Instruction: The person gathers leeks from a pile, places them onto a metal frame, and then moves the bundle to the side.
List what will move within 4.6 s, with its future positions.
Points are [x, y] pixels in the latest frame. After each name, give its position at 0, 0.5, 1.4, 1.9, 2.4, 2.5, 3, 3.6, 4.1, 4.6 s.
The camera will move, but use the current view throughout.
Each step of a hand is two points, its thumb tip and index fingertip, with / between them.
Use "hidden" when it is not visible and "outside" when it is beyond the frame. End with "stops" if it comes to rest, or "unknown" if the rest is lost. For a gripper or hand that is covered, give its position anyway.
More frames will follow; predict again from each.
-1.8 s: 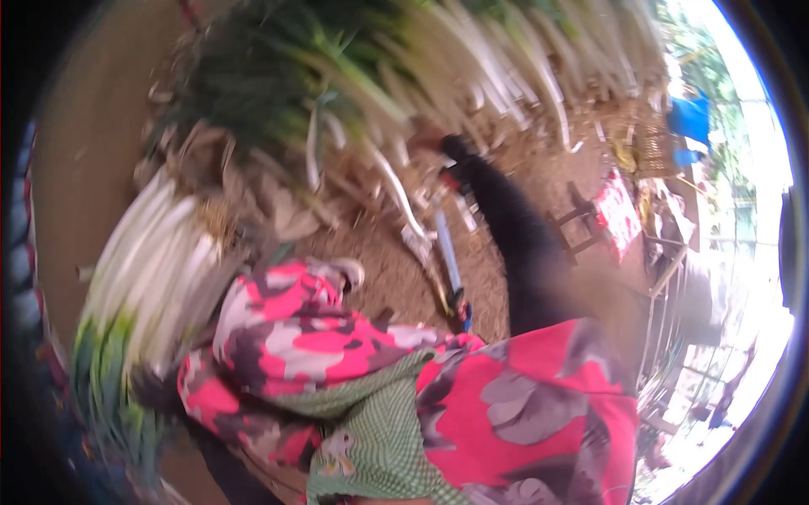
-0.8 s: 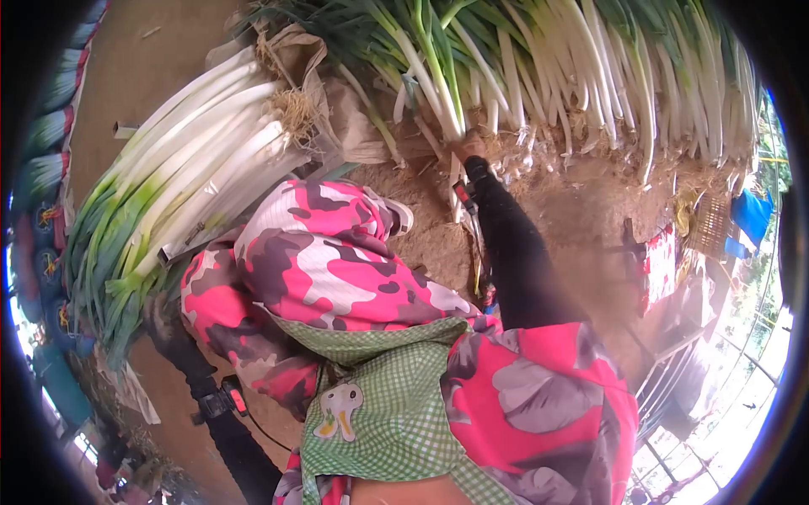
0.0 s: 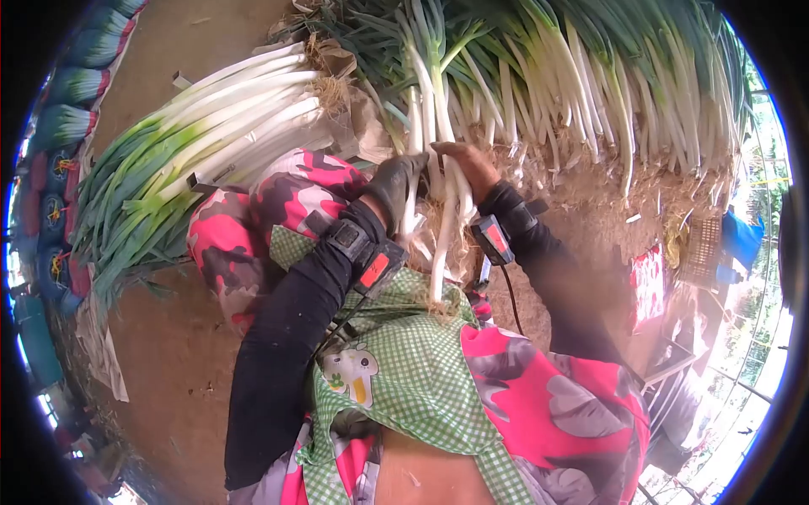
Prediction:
bunch of leeks: [434, 133] [423, 126] [428, 153] [415, 160] [341, 77] [275, 60] [195, 151] [208, 137] [210, 153] [210, 153]
left hand: [427, 169]/[439, 172] [425, 178]/[431, 180] [443, 206]/[445, 214] [445, 207]/[456, 211] [280, 56]/[302, 48] [158, 50]/[181, 32] [83, 265]/[84, 262] [186, 152]/[183, 153] [183, 156]/[178, 150] [181, 156]/[178, 149]
right hand: [440, 159]/[433, 143] [442, 121]/[432, 110] [453, 207]/[461, 198] [434, 231]/[426, 211] [442, 291]/[433, 200] [405, 233]/[375, 150] [286, 102]/[251, 102] [270, 113]/[264, 101] [393, 89]/[391, 71] [481, 103]/[488, 97]

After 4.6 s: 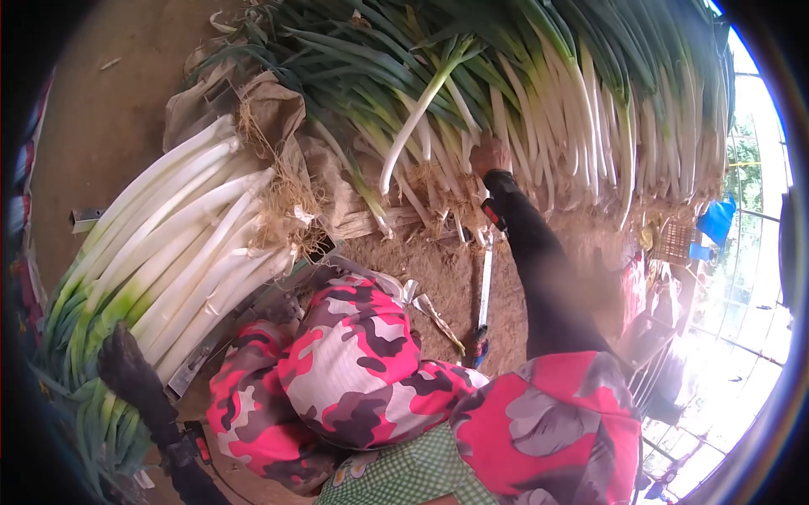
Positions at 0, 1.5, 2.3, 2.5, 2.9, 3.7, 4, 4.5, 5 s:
bunch of leeks: [475, 126] [492, 205] [113, 295] [109, 310] [132, 293] [132, 293] hidden hidden hidden
bunch of leeks: hidden hidden hidden hidden hidden [358, 151] [382, 165] [394, 163] [392, 173]
left hand: [125, 335]/[117, 323] [126, 336]/[118, 333] [128, 346]/[119, 340] [120, 363]/[109, 356] [108, 354]/[96, 336] [102, 350]/[94, 335] stops
right hand: [472, 146]/[480, 137] [512, 305]/[496, 239] [154, 285]/[110, 306] [170, 285]/[127, 301] [265, 249]/[221, 235] [367, 207]/[374, 187] [405, 208]/[404, 179] [400, 188]/[403, 160] [392, 218]/[392, 187]

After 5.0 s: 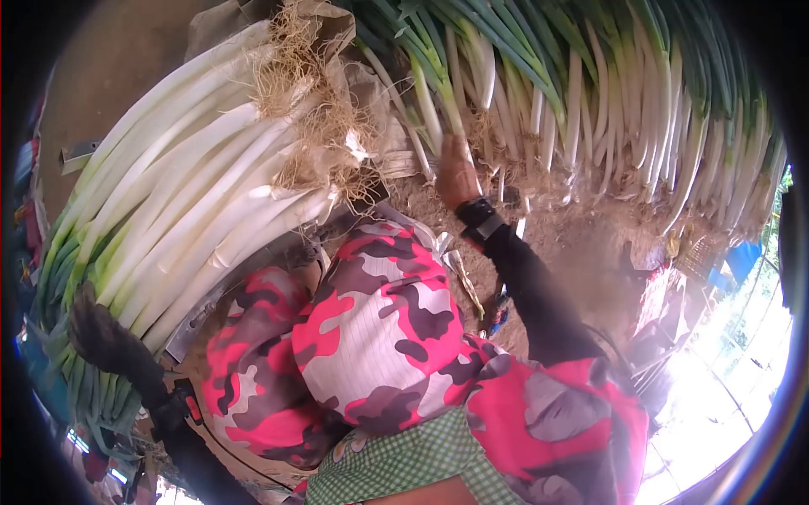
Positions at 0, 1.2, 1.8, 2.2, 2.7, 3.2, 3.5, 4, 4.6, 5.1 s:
bunch of leeks: [445, 114] outside [47, 291] [75, 229] [92, 193] [92, 193] [92, 193] [92, 193] hidden hidden
long white leek: hidden hidden hidden hidden hidden [693, 82] [682, 86] [563, 22] hidden [99, 188]
left hand: [93, 304]/[84, 282] outside unknown
right hand: [440, 162]/[446, 128] outside [137, 237]/[55, 258] [191, 189]/[129, 197] [217, 168]/[167, 175] [595, 101]/[608, 76] [656, 128]/[670, 125] [566, 80]/[550, 81] [53, 240]/[30, 227] [128, 201]/[99, 185]

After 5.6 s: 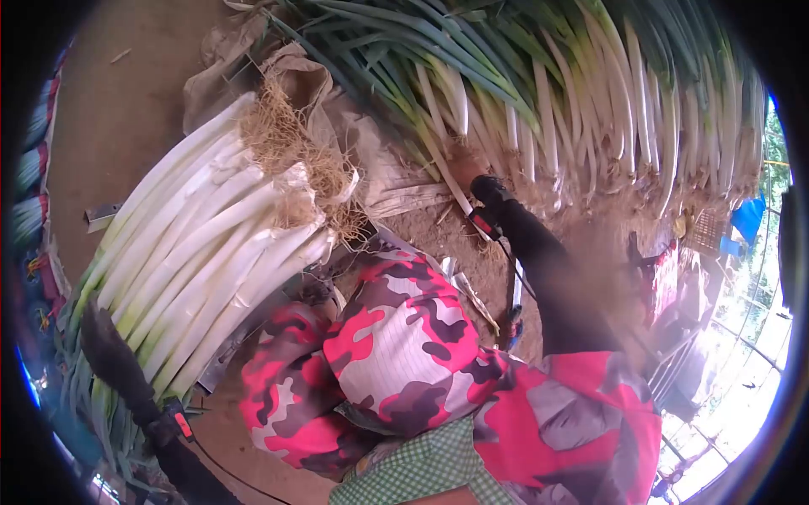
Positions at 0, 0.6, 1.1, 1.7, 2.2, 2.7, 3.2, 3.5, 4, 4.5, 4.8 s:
thin leek: [423, 136] [394, 153] [378, 129] stops
leek with loose outer leaf: hidden hidden hidden [537, 129] [510, 182] [468, 152] [134, 82] [130, 229] [139, 216] stops
loose leek leaf: hidden hidden hidden hidden hidden hidden hidden [94, 197] [138, 118] [423, 260] [517, 307]
left hand: [102, 314]/[89, 297] [100, 318]/[89, 301] [100, 319]/[89, 304] [98, 320]/[88, 303] [98, 319]/[88, 304] [99, 314]/[89, 298] [102, 321]/[92, 314] [103, 325]/[94, 318] [101, 299]/[89, 285] [103, 296]/[93, 275] [85, 298]/[80, 278]
right hand: [447, 156]/[447, 147] [398, 182]/[406, 164] [381, 177]/[393, 154] [537, 146]/[554, 126] [510, 207]/[540, 171] [489, 182]/[461, 176] [64, 218]/[39, 203] [126, 255]/[114, 258] [156, 95]/[156, 109] [560, 282]/[558, 282] [534, 297]/[534, 295]

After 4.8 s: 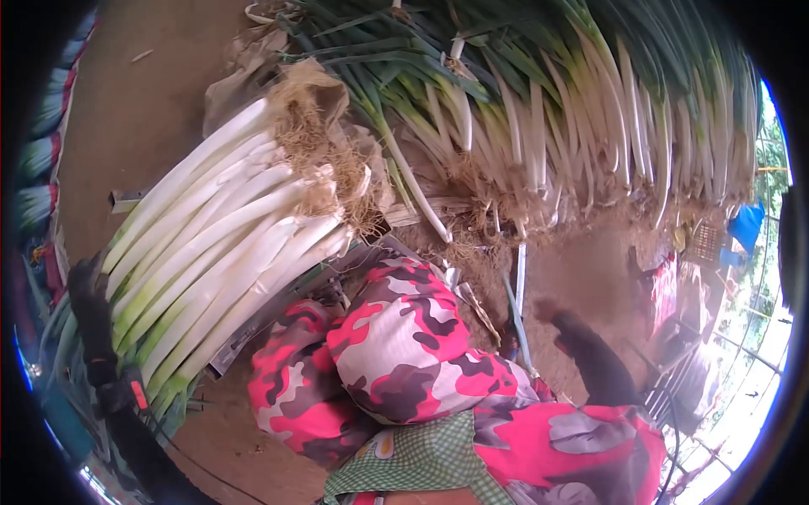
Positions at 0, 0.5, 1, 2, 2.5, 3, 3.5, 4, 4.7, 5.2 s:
thin leek: hidden [419, 124] [423, 129] [470, 271] [391, 113] [394, 157] stops
long white leek: hidden hidden hidden hidden hidden [431, 138] [422, 153] [431, 136] [140, 192] [162, 187]
left hand: [96, 279]/[93, 259] [128, 276]/[115, 250] [132, 266]/[122, 242] [132, 257]/[123, 235] [127, 261]/[119, 240] [128, 267]/[119, 244] [128, 261]/[120, 239] [134, 257]/[124, 236] [138, 275]/[119, 255] [105, 280]/[90, 260]
right hand: [535, 308]/[535, 307] [426, 138]/[437, 124] [438, 211]/[445, 195] [486, 310]/[480, 266] [393, 144]/[396, 106] [425, 152]/[437, 126] [422, 173]/[415, 169] [477, 205]/[438, 176] [161, 168]/[116, 190] [259, 119]/[220, 122]

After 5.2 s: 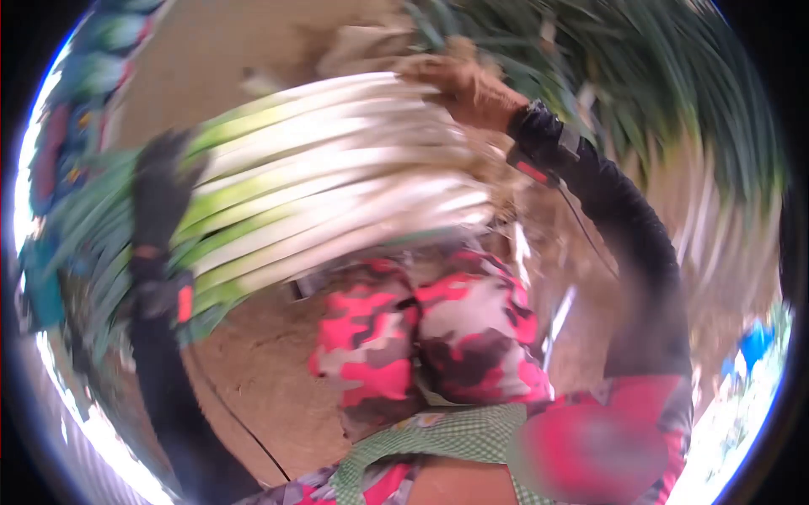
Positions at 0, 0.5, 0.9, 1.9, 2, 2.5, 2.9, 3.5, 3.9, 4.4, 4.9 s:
long white leek: [272, 101] [250, 123] [250, 123] hidden hidden hidden hidden hidden hidden hidden hidden
long white leek: hidden [507, 157] [540, 161] [254, 111] [256, 113] [246, 122] [229, 140] [253, 133] [269, 126] stops
left hand: [199, 154]/[190, 126] [205, 148]/[201, 117] [216, 163]/[203, 133] [220, 150]/[199, 114] [224, 143]/[204, 113] [210, 136]/[208, 113] [185, 155]/[175, 142] [215, 170]/[204, 139] [229, 165]/[230, 131] [229, 169]/[241, 138] [227, 165]/[239, 136]
right hand: [442, 87]/[409, 71] [513, 202]/[525, 189] [565, 207]/[542, 200] [344, 95]/[335, 85] [348, 94]/[338, 82] [368, 112]/[342, 91] [383, 110]/[348, 88] [403, 95]/[386, 82] [443, 95]/[429, 79] [487, 126]/[488, 109] [551, 249]/[552, 234]

